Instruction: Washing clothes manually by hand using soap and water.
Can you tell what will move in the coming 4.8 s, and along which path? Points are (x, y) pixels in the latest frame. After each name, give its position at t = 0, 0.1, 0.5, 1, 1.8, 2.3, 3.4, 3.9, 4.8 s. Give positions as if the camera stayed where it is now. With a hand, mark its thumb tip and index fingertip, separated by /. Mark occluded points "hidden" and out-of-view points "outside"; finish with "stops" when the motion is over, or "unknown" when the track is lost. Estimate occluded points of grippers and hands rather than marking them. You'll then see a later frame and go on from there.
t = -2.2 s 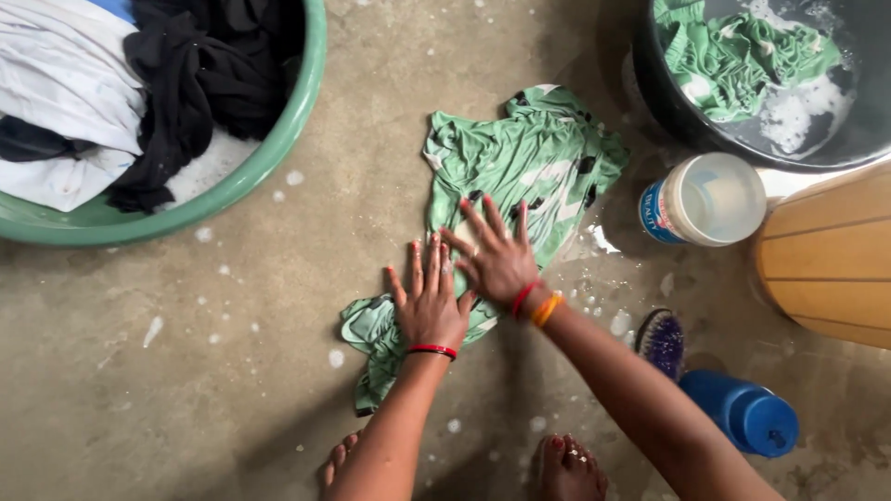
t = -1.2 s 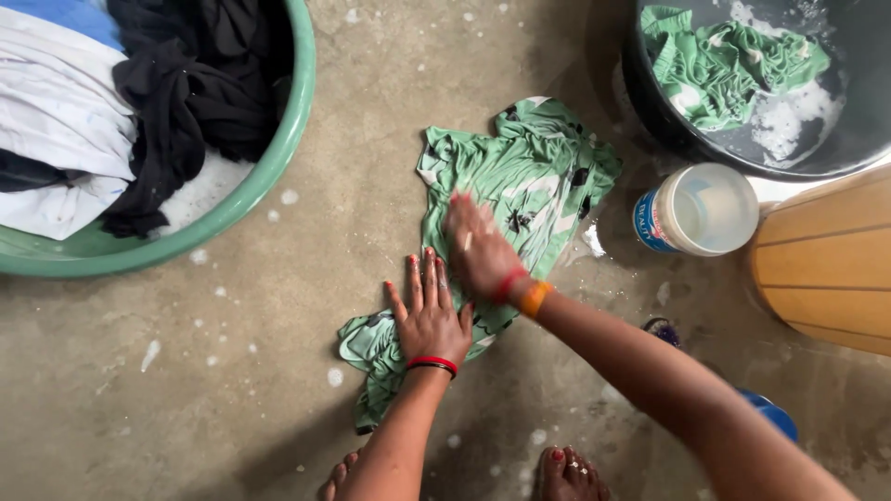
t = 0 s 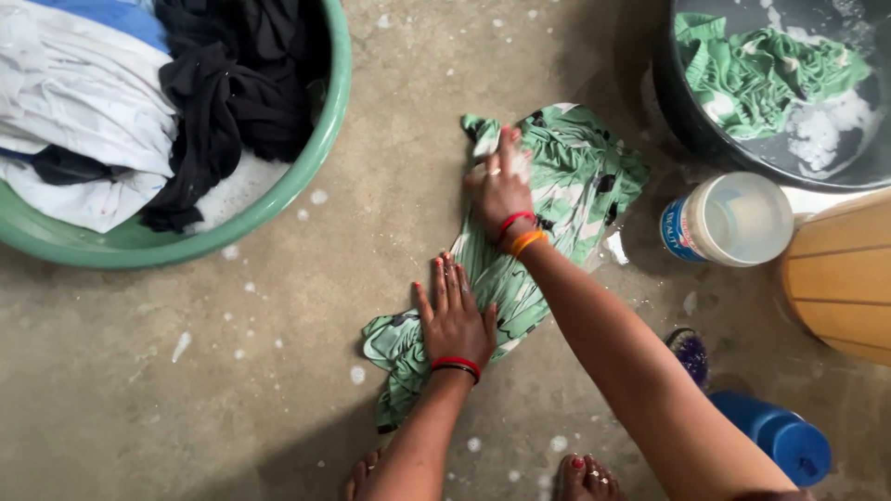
green printed T-shirt: (512, 257) (517, 240) (505, 249) (510, 249) (513, 243) (529, 227) (499, 236) (485, 218) (479, 231)
left hand: (491, 302)/(453, 261) (490, 301)/(452, 261) (489, 301)/(450, 262) (489, 301)/(454, 260) (481, 301)/(454, 260) (511, 204)/(499, 171) (520, 281)/(518, 281) (479, 292)/(449, 239) (496, 307)/(450, 246)
right hand: (468, 185)/(488, 153) (452, 217)/(458, 195) (493, 200)/(490, 166) (529, 204)/(551, 174) (522, 271)/(510, 233) (550, 269)/(541, 241) (636, 155)/(640, 156) (513, 211)/(522, 186) (513, 211)/(514, 175)

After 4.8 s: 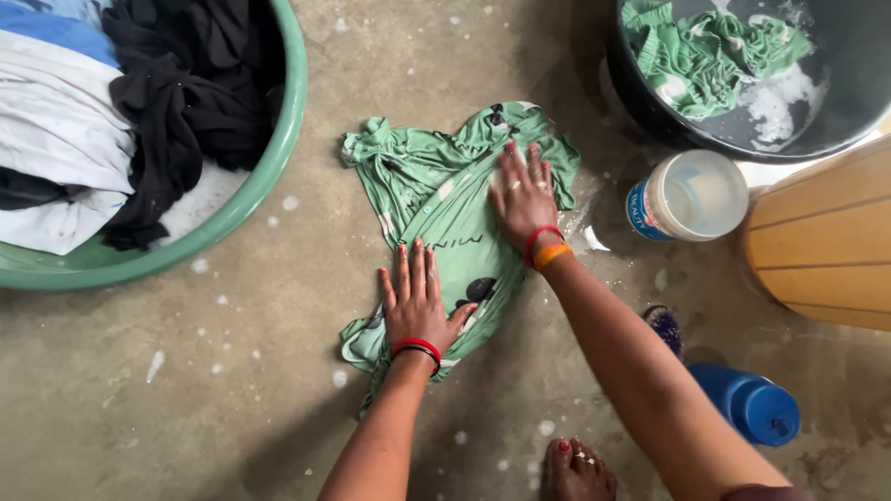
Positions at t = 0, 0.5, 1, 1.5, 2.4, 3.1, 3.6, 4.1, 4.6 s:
cream soap bar: (504, 178) (497, 180) (445, 254) (453, 233) (469, 193) (491, 167) (472, 207) (491, 208) (509, 210)
left hand: (475, 302)/(424, 246) (475, 300)/(424, 245) (472, 302)/(409, 243) (472, 301)/(405, 242) (476, 298)/(415, 242) (478, 302)/(418, 245) (473, 301)/(411, 242) (441, 285)/(441, 262) (394, 289)/(400, 286)
right hand: (485, 207)/(483, 172) (498, 184)/(496, 161) (449, 255)/(437, 225) (437, 213)/(444, 172) (471, 195)/(498, 153) (461, 196)/(479, 160) (461, 254)/(456, 217) (463, 258)/(475, 225) (496, 225)/(505, 194)

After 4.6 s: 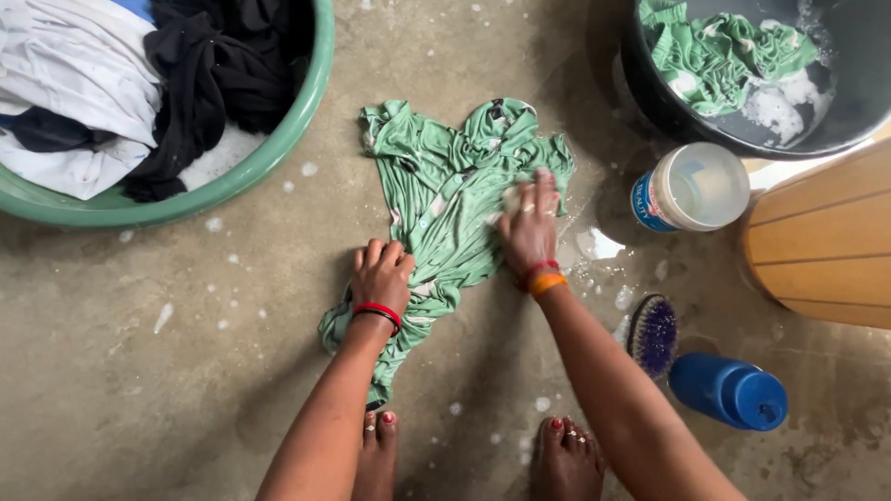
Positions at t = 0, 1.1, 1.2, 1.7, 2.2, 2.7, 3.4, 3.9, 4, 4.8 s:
green printed T-shirt: (448, 220) (443, 211) (438, 213) (432, 232) (430, 242) (430, 235) (415, 255) (417, 253) (417, 252) (440, 249)
cream soap bar: (517, 203) hidden hidden hidden (567, 233) (547, 241) (547, 242) (547, 242) (544, 240) (569, 241)
left hand: (399, 271)/(405, 269) (466, 213)/(467, 170) (475, 202)/(476, 175) (476, 248)/(480, 234) (494, 192)/(490, 194) (506, 201)/(502, 201) (457, 213)/(471, 226) (481, 219)/(469, 226) (488, 218)/(475, 220) (440, 219)/(453, 215)
right hand: (503, 217)/(514, 187) (539, 195)/(545, 153) (511, 187)/(513, 152) (496, 170)/(507, 150) (587, 200)/(572, 193) (549, 212)/(547, 196) (534, 201)/(523, 193) (560, 212)/(555, 196) (541, 225)/(541, 194) (583, 215)/(585, 203)

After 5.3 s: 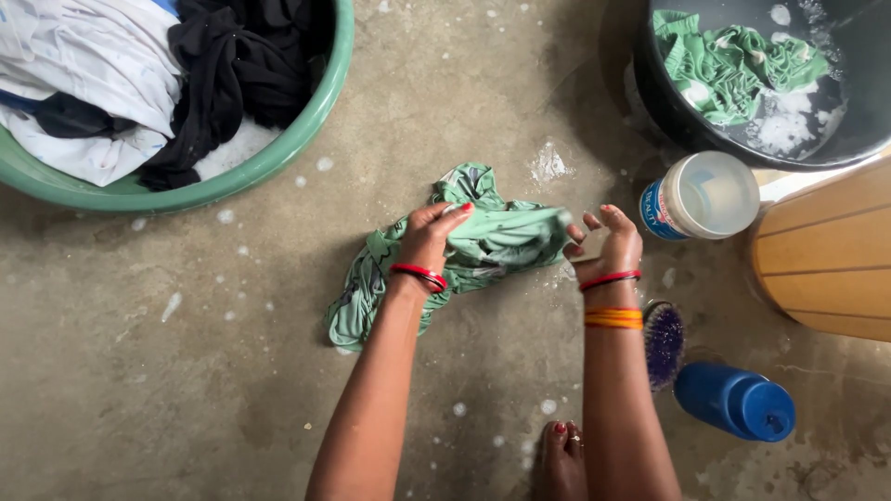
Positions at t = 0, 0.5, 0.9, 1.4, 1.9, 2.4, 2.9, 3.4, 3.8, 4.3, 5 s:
green printed T-shirt: (439, 250) (428, 257) (420, 264) (425, 260) (418, 263) (417, 264) (415, 267) (417, 265) (419, 267) (419, 268) (426, 266)
cream soap bar: (589, 246) (548, 251) (511, 256) (458, 262) (488, 222) (553, 226) (521, 226) (522, 235) (522, 242) (523, 213) (520, 210)
left hand: (470, 211)/(465, 227) (447, 215)/(475, 201) (429, 218)/(482, 200) (427, 223)/(493, 218) (458, 222)/(484, 228) (450, 212)/(472, 231) (478, 232)/(459, 241) (515, 245)/(506, 259) (496, 245)/(483, 255) (473, 224)/(458, 241) (497, 245)/(503, 231)
right hand: (603, 213)/(606, 206) (461, 227)/(469, 195) (461, 213)/(463, 197) (457, 260)/(455, 235) (479, 205)/(500, 208) (550, 203)/(561, 191) (498, 212)/(504, 217) (523, 193)/(521, 222) (548, 212)/(528, 216) (504, 214)/(508, 207) (521, 198)/(516, 186)

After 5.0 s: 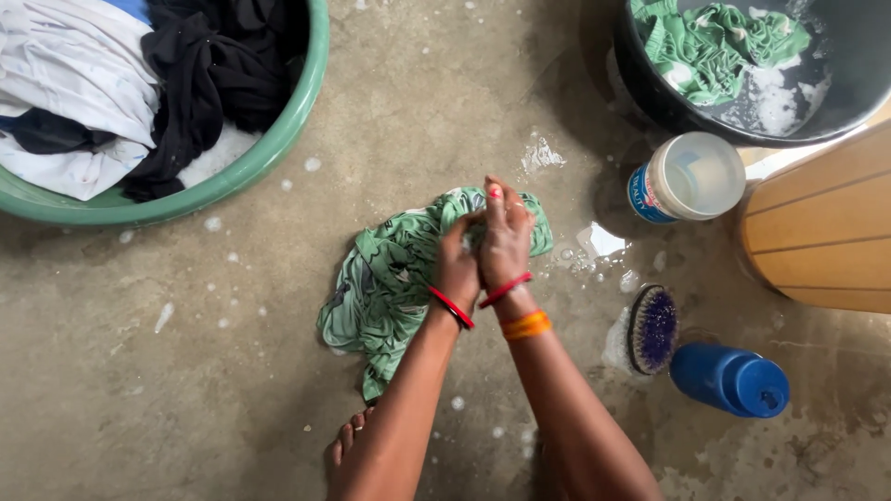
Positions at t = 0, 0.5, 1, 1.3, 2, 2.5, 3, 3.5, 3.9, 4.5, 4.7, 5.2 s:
green printed T-shirt: (415, 262) (415, 261) (410, 264) (406, 263) (394, 267) (398, 269) (414, 270) (488, 204) (498, 220) (474, 223) (480, 225) (473, 233)
cream soap bar: (506, 201) (503, 199) (438, 239) (433, 273) (426, 270) (447, 243) (508, 227) (556, 214) hidden hidden hidden hidden
left hand: (485, 238)/(490, 223) (469, 240)/(485, 225) (452, 237)/(473, 219) (409, 222)/(444, 224) (421, 215)/(438, 201) (416, 214)/(457, 214) (441, 248)/(387, 244) (497, 275)/(513, 229) (491, 300)/(494, 272) (446, 247)/(447, 210) (483, 253)/(487, 215) (460, 238)/(459, 233)
right hand: (506, 189)/(501, 177) (482, 191)/(483, 188) (431, 232)/(435, 207) (429, 271)/(433, 235) (415, 261)/(421, 224) (439, 237)/(435, 217) (459, 254)/(466, 234) (531, 223)/(543, 210) (480, 203)/(488, 171) (515, 214)/(530, 181) (520, 209)/(545, 166) (519, 237)/(511, 197)

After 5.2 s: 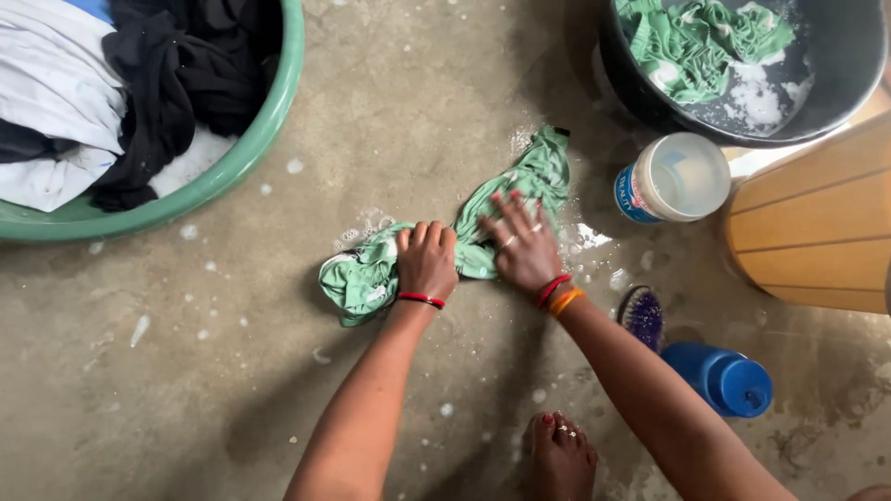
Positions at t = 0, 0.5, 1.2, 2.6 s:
green printed T-shirt: (462, 237) (532, 58) (466, 182) (478, 199)
cream soap bar: hidden (556, 189) hidden (629, 267)
left hand: (448, 243)/(448, 238) (528, 71)/(524, 47) (480, 280)/(472, 276) (475, 146)/(457, 132)
right hand: (510, 239)/(500, 199) (568, 180)/(588, 156) (470, 193)/(455, 157) (488, 158)/(513, 130)

